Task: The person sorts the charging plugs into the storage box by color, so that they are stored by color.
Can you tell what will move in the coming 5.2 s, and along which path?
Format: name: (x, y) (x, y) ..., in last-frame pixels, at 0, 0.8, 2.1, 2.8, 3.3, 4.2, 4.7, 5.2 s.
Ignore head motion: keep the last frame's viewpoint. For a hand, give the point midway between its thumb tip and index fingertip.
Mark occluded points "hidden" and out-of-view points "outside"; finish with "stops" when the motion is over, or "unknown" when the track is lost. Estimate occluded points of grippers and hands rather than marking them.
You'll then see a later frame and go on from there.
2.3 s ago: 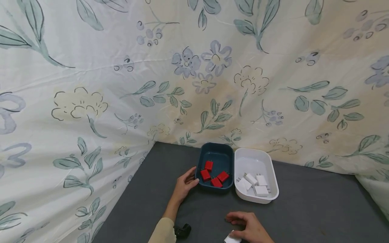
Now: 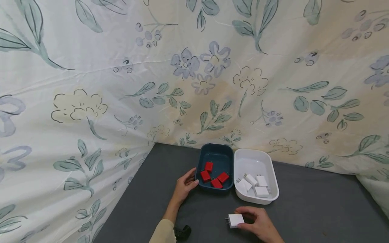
white charging plug: (236, 220) (240, 205) (247, 186) (246, 182) (249, 178) (249, 172) (250, 170) (252, 168)
right hand: (238, 218) (243, 204) (249, 186) (249, 182) (252, 179) (251, 172) (253, 169) (255, 167)

